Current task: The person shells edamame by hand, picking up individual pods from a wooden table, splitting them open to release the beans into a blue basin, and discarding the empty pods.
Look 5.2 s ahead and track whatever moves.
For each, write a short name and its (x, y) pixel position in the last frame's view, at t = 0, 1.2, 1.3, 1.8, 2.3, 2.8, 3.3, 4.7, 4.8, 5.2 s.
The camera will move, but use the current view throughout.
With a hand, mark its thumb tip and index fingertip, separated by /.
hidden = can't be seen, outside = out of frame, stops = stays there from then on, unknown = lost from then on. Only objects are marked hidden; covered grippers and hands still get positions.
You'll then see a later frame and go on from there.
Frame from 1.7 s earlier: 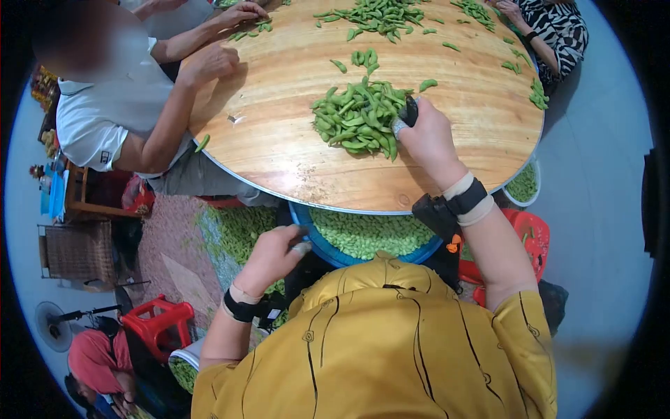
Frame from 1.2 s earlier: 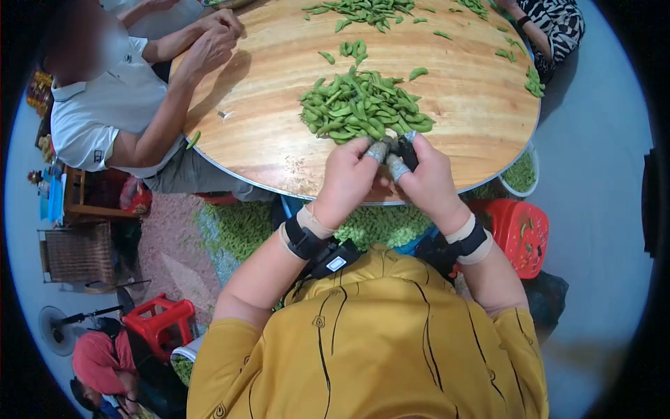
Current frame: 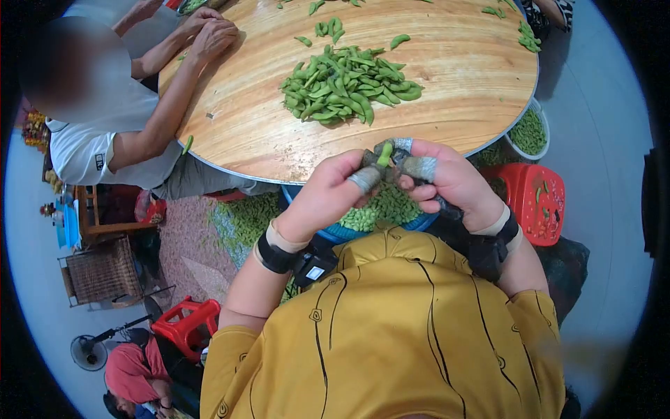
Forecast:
small black hand tool: (424, 186) (401, 186) (402, 188) (400, 190) (394, 178) (407, 172) (399, 183) (400, 193) (401, 192) (398, 199)
green edamame pod: (384, 155) (375, 200) (371, 197) (374, 202) (356, 207) (373, 189) (375, 180) (381, 204) (381, 206) (365, 192)
left hand: (376, 176)/(384, 175) (351, 217)/(363, 221) (348, 216)/(364, 221) (349, 216)/(361, 218) (346, 184)/(359, 190) (369, 213)/(382, 204) (369, 192)/(373, 185) (363, 221)/(380, 220) (362, 224)/(380, 224) (355, 203)/(363, 204)
right hand: (405, 163)/(382, 154) (393, 203)/(388, 181) (395, 203)/(388, 180) (393, 203)/(394, 190) (385, 191)/(380, 194) (391, 187)/(384, 173) (400, 195)/(380, 180) (393, 206)/(394, 190) (391, 204)/(394, 189) (396, 205)/(400, 196)

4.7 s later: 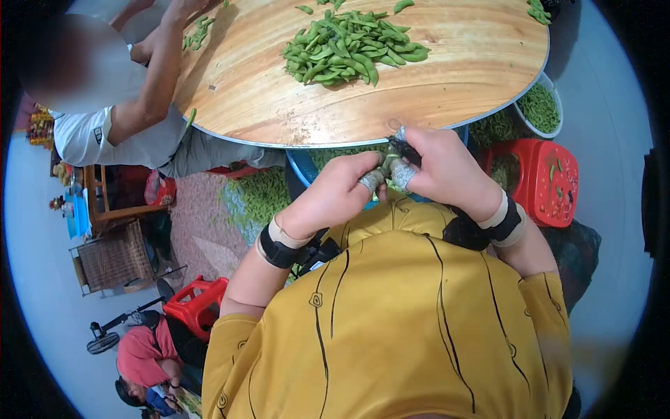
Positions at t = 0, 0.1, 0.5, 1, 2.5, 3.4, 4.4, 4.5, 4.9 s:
small black hand tool: (407, 152) (407, 150) (406, 159) (409, 171) (395, 52) (391, 79) (398, 119) (397, 120) (398, 127)
green edamame pod: (387, 163) (387, 166) (370, 153) (387, 179) hidden hidden hidden hidden hidden
green edamame pod: hidden hidden hidden hidden hidden (367, 85) (369, 111) (373, 114) (379, 123)
left hand: (368, 182)/(387, 181) (367, 185)/(387, 186) (360, 164)/(369, 165) (381, 192)/(379, 207) (410, 156)/(406, 150) (354, 98)/(359, 89) (363, 129)/(369, 122) (364, 135)/(371, 126) (367, 141)/(375, 133)
right hand: (400, 165)/(401, 149) (397, 163)/(400, 148) (403, 166)/(407, 156) (396, 192)/(397, 173) (388, 61)/(373, 61) (376, 85)/(365, 86) (402, 135)/(378, 109) (402, 136)/(377, 111) (398, 137)/(373, 118)

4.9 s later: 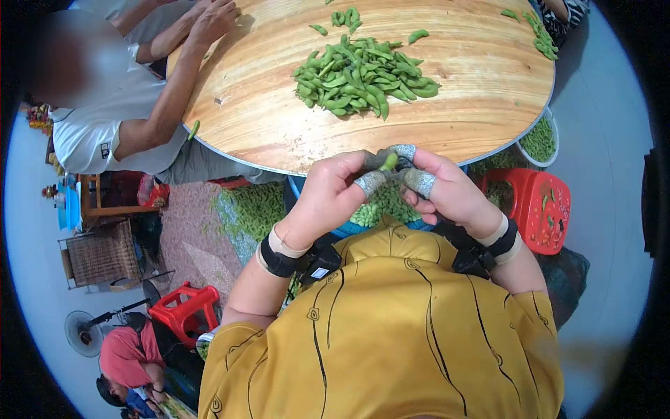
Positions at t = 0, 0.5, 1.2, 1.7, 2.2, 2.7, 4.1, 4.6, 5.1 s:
small black hand tool: (406, 168) (407, 162) (408, 172) (410, 176) (403, 183) (403, 190) (400, 204) (396, 104) (409, 137)
green edamame pod: (388, 162) (382, 156) (383, 175) (388, 167) (389, 199) (381, 203) hidden hidden hidden
green edamame pod: hidden hidden hidden hidden hidden hidden hidden (379, 104) (378, 128)
left hand: (375, 180)/(383, 172) (373, 173)/(381, 165) (386, 186)/(385, 183) (380, 175)/(389, 190) (383, 210)/(386, 216) (371, 210)/(379, 209) (324, 221)/(311, 214) (350, 166)/(350, 159) (379, 146)/(390, 145)
right hand: (405, 178)/(383, 156) (410, 176)/(387, 150) (411, 181)/(385, 168) (412, 184)/(391, 171) (402, 199)/(401, 183) (400, 206)/(406, 192) (392, 220)/(386, 198) (388, 118)/(401, 100) (422, 160)/(402, 142)

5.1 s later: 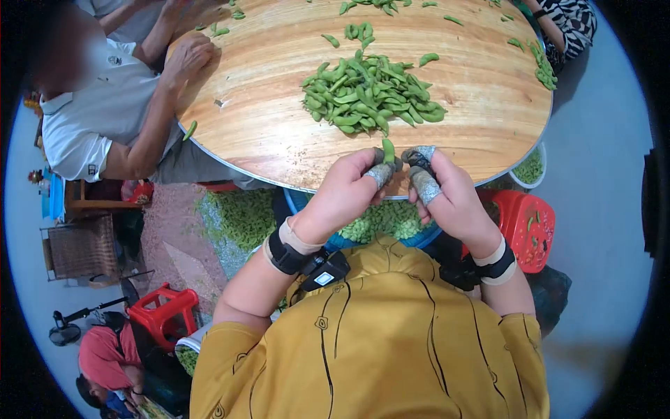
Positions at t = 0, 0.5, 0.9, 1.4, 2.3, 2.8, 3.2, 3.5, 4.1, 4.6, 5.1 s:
small black hand tool: (419, 162) (417, 174) (413, 178) (418, 189) (420, 195) (403, 210) (407, 213) (410, 211) (388, 113) (410, 168) (424, 182)
green edamame pod: (388, 151) (394, 165) (389, 170) (399, 185) (384, 208) (385, 210) (387, 206) (389, 205) (288, 241) hidden hidden
green edamame pod: hidden hidden hidden hidden hidden hidden hidden hidden hidden (382, 150) (407, 176)
left hand: (389, 169)/(398, 168) (387, 182)/(393, 177) (374, 184)/(380, 174) (383, 197)/(383, 186) (366, 227)/(388, 223) (364, 226)/(387, 213) (370, 222)/(392, 212) (374, 223)/(395, 213) (277, 245)/(280, 219) (388, 168)/(399, 169) (397, 193)/(409, 188)
right hand: (430, 186)/(412, 167) (422, 188)/(399, 157) (415, 192)/(392, 166) (419, 204)/(397, 185) (414, 207)/(412, 188) (405, 222)/(408, 211) (399, 227)/(405, 210) (398, 227)/(408, 207) (384, 127)/(393, 113) (399, 186)/(404, 163) (425, 199)/(403, 169)

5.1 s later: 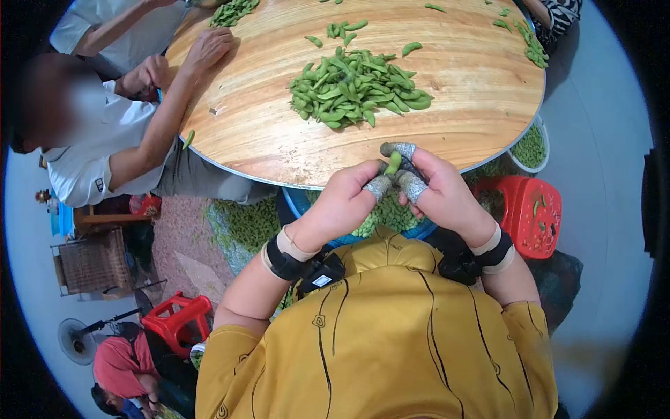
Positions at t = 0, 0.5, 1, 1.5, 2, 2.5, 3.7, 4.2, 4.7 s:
small black hand tool: (410, 169) (411, 170) (408, 177) (405, 182) (405, 199) (401, 200) (407, 173) (391, 126) (406, 138)
green edamame pod: (393, 163) (388, 156) (388, 171) (385, 175) (381, 195) (386, 211) (384, 209) (296, 233) hidden
green edamame pod: hidden hidden hidden hidden hidden hidden hidden (365, 137) (377, 131)
left hand: (384, 181)/(396, 175) (381, 180)/(393, 173) (377, 192)/(387, 192) (370, 192)/(370, 182) (376, 203)/(388, 209) (369, 228)/(381, 229) (365, 218)/(376, 206) (278, 234)/(286, 218) (378, 146)/(391, 143)
right hand: (412, 185)/(388, 157) (412, 185)/(388, 160) (407, 184)/(384, 169) (406, 192)/(384, 180) (400, 215)/(384, 196) (399, 214)/(405, 197) (397, 187)/(403, 177) (386, 142)/(392, 130) (394, 153)/(394, 140)

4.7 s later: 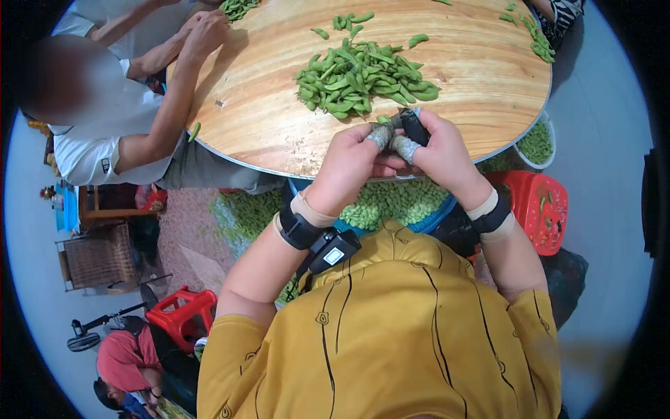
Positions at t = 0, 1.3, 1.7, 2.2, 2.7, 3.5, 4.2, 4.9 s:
small black hand tool: (414, 128) (421, 174) (414, 185) (411, 190) (409, 200) (420, 151) (416, 169) (407, 176)
green edamame pod: (384, 120) (402, 169) (385, 177) (383, 190) (380, 209) hidden hidden hidden
green edamame pod: hidden (406, 121) (406, 121) (406, 121) (406, 121) (400, 163) (394, 159) (390, 171)
left hand: (386, 136)/(398, 133) (394, 188)/(393, 186) (371, 185)/(385, 183) (369, 206)/(383, 205) (357, 215)/(362, 217) (391, 185)/(397, 181) (381, 180)/(390, 178) (382, 188)/(378, 176)
right hand: (402, 143)/(401, 130) (419, 185)/(397, 170) (414, 199)/(392, 183) (414, 204)/(417, 188) (410, 206)/(412, 192) (407, 167)/(403, 166) (418, 185)/(395, 165) (405, 184)/(389, 173)

